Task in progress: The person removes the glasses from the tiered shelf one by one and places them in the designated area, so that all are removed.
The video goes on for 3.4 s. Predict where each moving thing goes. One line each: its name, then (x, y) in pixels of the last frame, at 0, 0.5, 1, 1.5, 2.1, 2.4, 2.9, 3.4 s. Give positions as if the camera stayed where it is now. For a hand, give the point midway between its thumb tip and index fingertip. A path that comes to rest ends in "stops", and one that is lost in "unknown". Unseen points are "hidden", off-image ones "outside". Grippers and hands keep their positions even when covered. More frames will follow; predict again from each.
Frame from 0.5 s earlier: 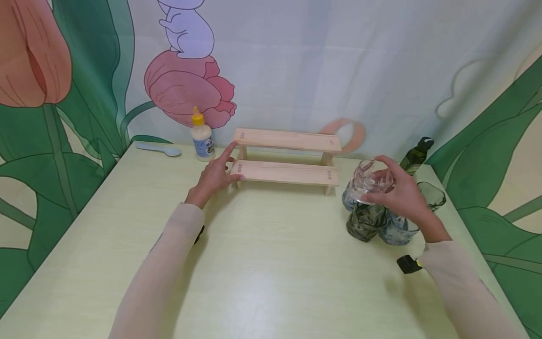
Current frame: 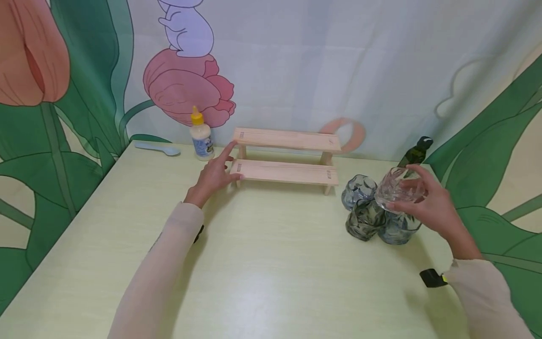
clear faceted glass: (399, 189) (427, 200) (450, 211) (446, 222) (435, 228) stops
right hand: (388, 183) (414, 192) (436, 200) (431, 211) (420, 217) (417, 216) (417, 216) (423, 216)

